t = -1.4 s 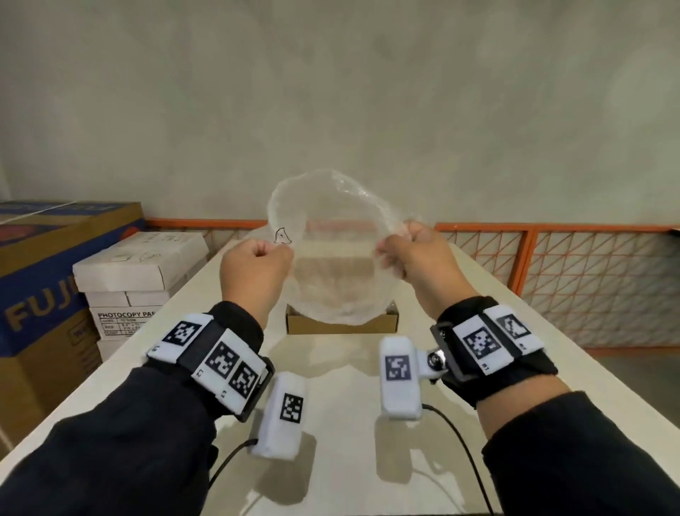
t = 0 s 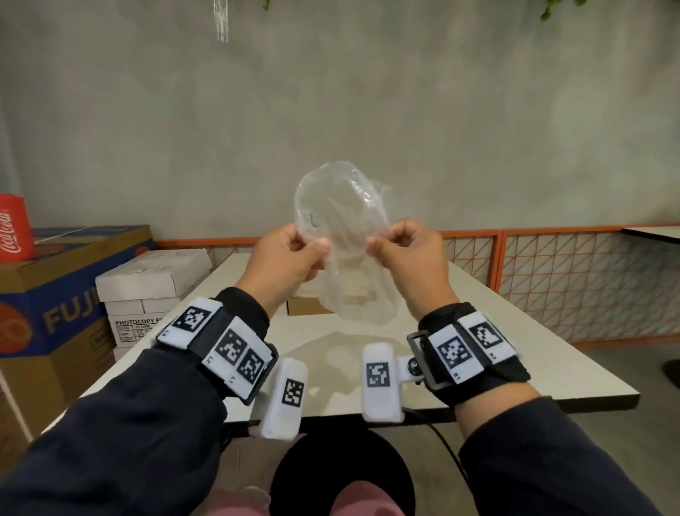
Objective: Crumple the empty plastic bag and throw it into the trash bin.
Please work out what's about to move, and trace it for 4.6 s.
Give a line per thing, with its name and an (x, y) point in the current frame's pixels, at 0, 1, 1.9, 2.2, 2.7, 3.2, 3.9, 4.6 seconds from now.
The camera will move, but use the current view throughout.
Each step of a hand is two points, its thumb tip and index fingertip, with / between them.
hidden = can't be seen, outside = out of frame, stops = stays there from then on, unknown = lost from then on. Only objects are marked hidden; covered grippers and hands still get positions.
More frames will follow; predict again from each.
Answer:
clear plastic bag: (346, 240) (323, 171) (322, 146) (321, 148) (323, 164) (325, 155) (322, 174) (330, 169)
left hand: (327, 240)/(328, 240) (246, 164)/(251, 158) (257, 137)/(272, 120) (257, 127)/(262, 119) (241, 154)/(251, 134) (249, 132)/(257, 135) (258, 183)/(259, 166) (259, 176)/(269, 159)
right hand: (365, 242)/(379, 245) (391, 180)/(384, 166) (378, 148)/(385, 161) (381, 164)/(384, 168) (382, 158)/(371, 175) (390, 129)/(381, 145) (388, 179)/(378, 171) (404, 173)/(392, 166)

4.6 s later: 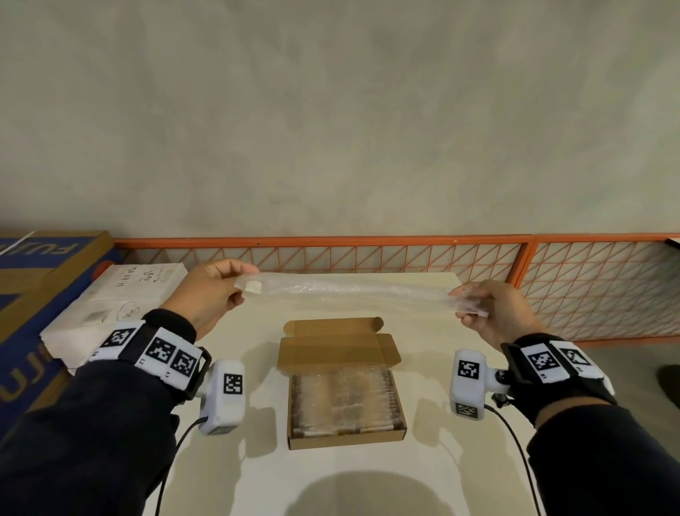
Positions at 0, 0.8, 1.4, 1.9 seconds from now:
clear plastic bag: (357, 289) (362, 297) (365, 312) (375, 316)
left hand: (245, 287)/(261, 278) (266, 302)/(268, 283) (264, 308)/(252, 305) (260, 306)/(270, 309)
right hand: (469, 291)/(456, 297) (458, 304)/(464, 297) (467, 313)/(468, 313) (487, 327)/(495, 330)

